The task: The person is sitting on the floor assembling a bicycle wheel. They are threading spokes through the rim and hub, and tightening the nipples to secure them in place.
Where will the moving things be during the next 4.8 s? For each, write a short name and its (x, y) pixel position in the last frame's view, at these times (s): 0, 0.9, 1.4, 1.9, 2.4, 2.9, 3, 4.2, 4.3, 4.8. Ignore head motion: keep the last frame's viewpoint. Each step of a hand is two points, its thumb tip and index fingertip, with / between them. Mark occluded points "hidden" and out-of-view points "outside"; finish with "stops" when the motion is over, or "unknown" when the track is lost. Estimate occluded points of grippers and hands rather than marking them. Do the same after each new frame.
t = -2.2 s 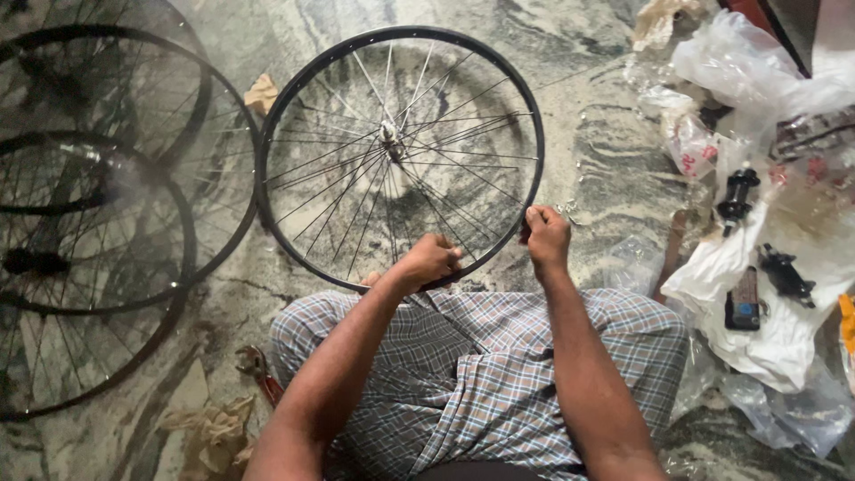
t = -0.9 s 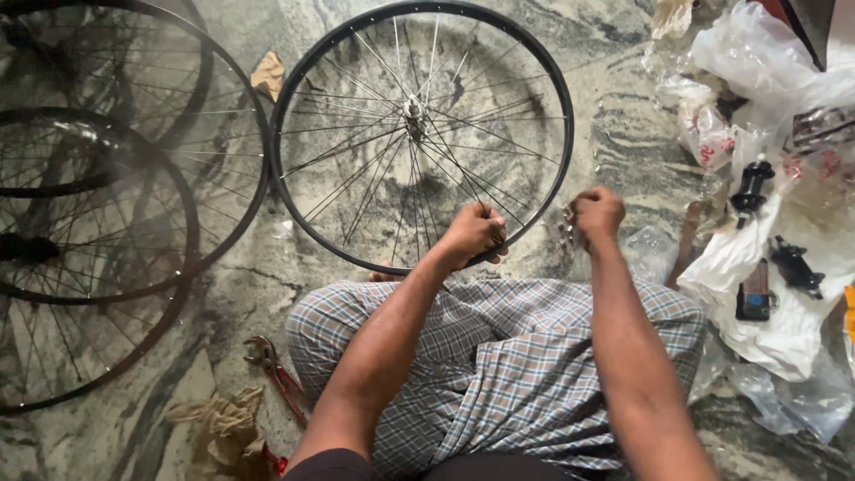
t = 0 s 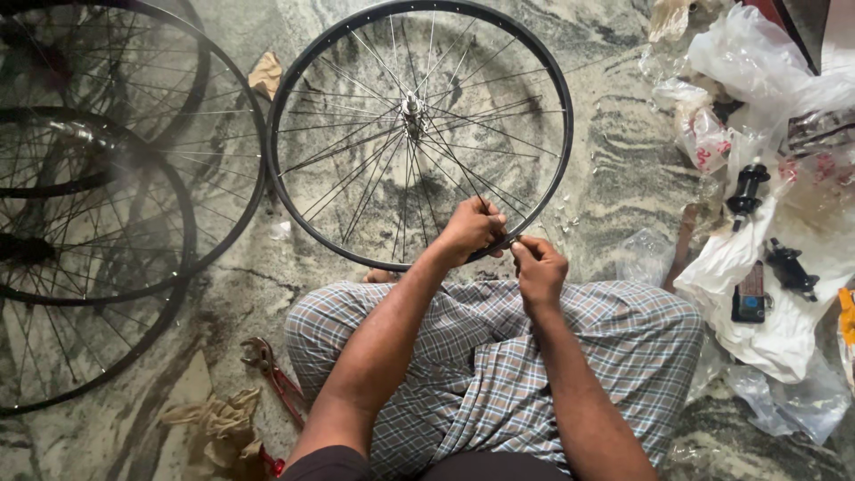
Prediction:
left hand: (505, 214)/(497, 215) (503, 211)/(493, 216) (502, 212)/(492, 217) (500, 211)/(491, 217) (501, 225)/(489, 217) (499, 224)/(490, 234) (502, 217)/(488, 232) (497, 228)/(486, 244) (497, 225)/(483, 243) (486, 230)/(486, 240)
right hand: (515, 245)/(517, 240) (506, 242)/(506, 241) (505, 243)/(505, 243) (500, 242)/(503, 240) (502, 240)/(505, 239) (498, 242)/(500, 240) (499, 241)/(501, 240) (538, 238)/(542, 228) (544, 238)/(547, 226) (541, 222)/(543, 218)

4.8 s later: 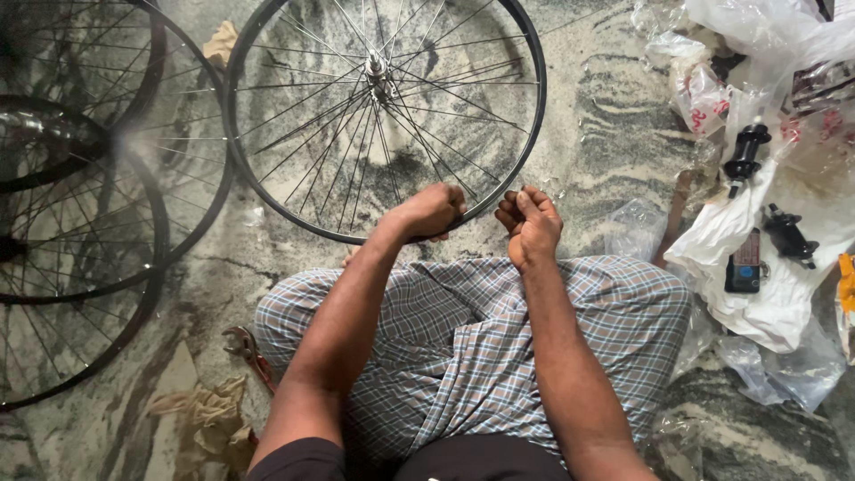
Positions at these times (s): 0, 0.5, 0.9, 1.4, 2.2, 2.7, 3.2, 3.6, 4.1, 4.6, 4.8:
left hand: (463, 206)/(465, 216) (439, 203)/(418, 208) (464, 197)/(454, 205) (479, 187)/(468, 183) (476, 186)/(467, 187) (470, 206)/(474, 210) (479, 192)/(465, 211) (485, 203)/(476, 213) (478, 190)/(462, 208) (482, 196)/(477, 203) (486, 195)/(479, 200)
right hand: (523, 194)/(525, 190) (506, 193)/(507, 189) (502, 197)/(502, 197) (490, 215)/(491, 209) (485, 212)/(490, 209) (480, 215)/(484, 212) (480, 215)/(482, 215) (482, 210)/(484, 211) stops

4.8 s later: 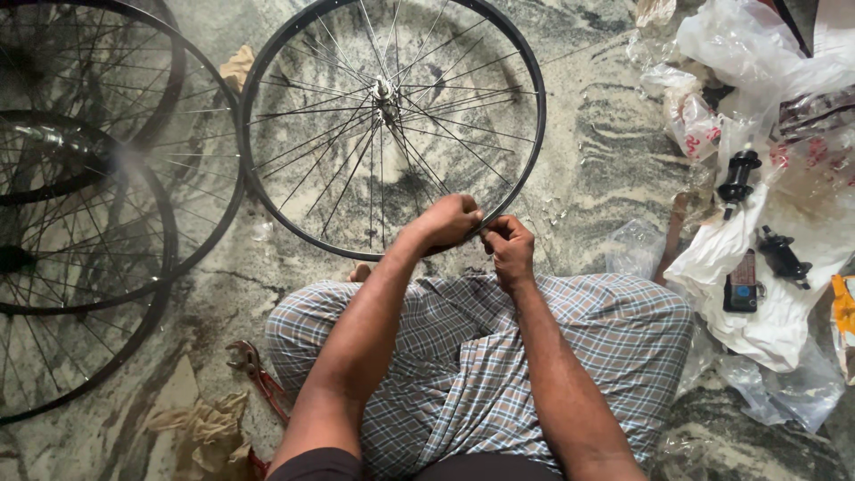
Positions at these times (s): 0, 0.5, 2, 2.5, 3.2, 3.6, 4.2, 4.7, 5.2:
black-rimmed bicycle wheel with silver hub: (390, 116) (392, 118) (394, 110) (402, 115) (448, 207) (418, 168) (425, 195) (428, 188) (427, 177)
left hand: (487, 215)/(480, 220) (482, 209)/(467, 224) (473, 229)/(469, 221) (431, 234)/(411, 201) (442, 204)/(438, 185) (460, 211)/(463, 217) (446, 187)/(451, 182) (447, 184)/(446, 189) (446, 200)/(445, 202)
right hand: (485, 231)/(487, 228) (493, 226)/(497, 222) (390, 146)/(410, 99) (427, 141)/(429, 144) (477, 214)/(496, 205) (493, 109)/(518, 103) (438, 93)/(451, 96) (440, 135)/(434, 124) (477, 255)/(482, 251)

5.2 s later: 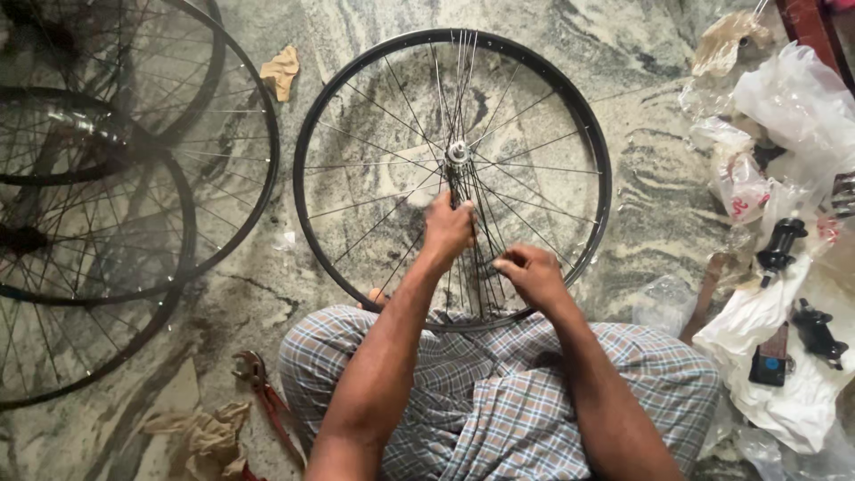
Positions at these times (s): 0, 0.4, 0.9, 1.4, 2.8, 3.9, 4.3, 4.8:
left hand: (469, 201)/(468, 203) (475, 205)/(473, 210) (470, 210)/(451, 199) (457, 197)/(463, 204) (448, 188)/(434, 174) (449, 206)/(438, 207) (483, 195)/(484, 210) (487, 209)/(476, 203)
right hand: (495, 263)/(500, 259) (473, 250)/(482, 260) (497, 217)/(504, 210) (490, 209)/(492, 209) (508, 242)/(511, 225) (477, 238)/(474, 229) (480, 236)/(479, 240) (490, 237)/(484, 232)

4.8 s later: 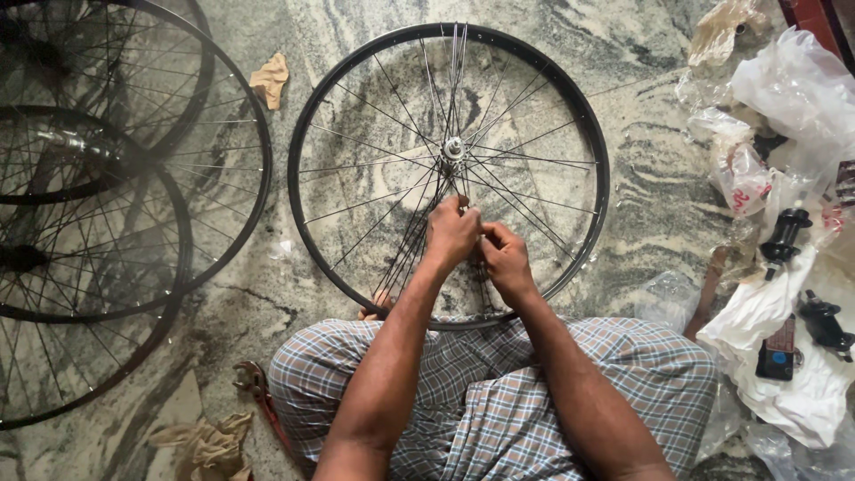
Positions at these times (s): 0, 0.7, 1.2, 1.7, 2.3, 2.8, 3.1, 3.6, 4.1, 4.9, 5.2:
black-rimmed bicycle wheel with silver hub: (449, 170) (445, 168) (452, 168) (447, 169) (446, 169) (459, 173) (454, 172) (429, 151) stops
left hand: (474, 208)/(464, 203) (454, 191)/(454, 208) (418, 190)/(426, 191) (464, 201)/(446, 195) (462, 195)/(466, 201) (479, 277)/(463, 279) (488, 293)/(474, 302) (510, 260)/(499, 262) (517, 246)/(500, 240) (512, 235)/(504, 242) (512, 235)/(503, 239)
right hand: (477, 236)/(471, 231) (468, 247)/(468, 246) (465, 242)/(463, 250) (461, 247)/(459, 253) (495, 233)/(479, 242) (518, 288)/(523, 270) (527, 270)/(527, 261) (549, 217)/(551, 213) (561, 254)/(556, 246) (526, 275)/(529, 267) (520, 268)/(527, 265)

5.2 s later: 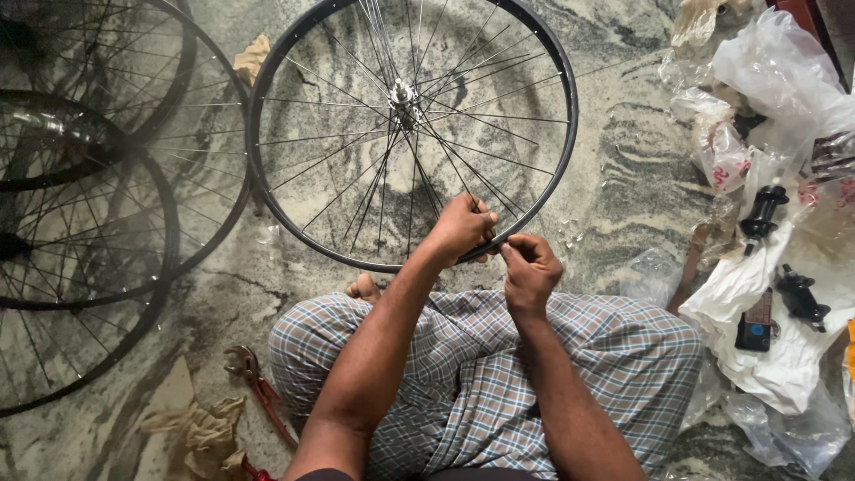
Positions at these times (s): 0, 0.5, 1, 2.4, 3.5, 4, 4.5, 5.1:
left hand: (496, 211)/(487, 216) (495, 212)/(484, 215) (497, 211)/(484, 212) (501, 222)/(498, 223) (498, 221)/(484, 230) (492, 226)/(476, 240) (478, 242)/(467, 247) (464, 245)/(460, 240)
right hand: (505, 244)/(511, 240) (496, 247)/(502, 245) (498, 244)/(507, 245) (500, 236)/(504, 234) (497, 241)/(501, 242) (496, 244)/(499, 246) (489, 254)/(493, 257) (534, 235)/(535, 228)

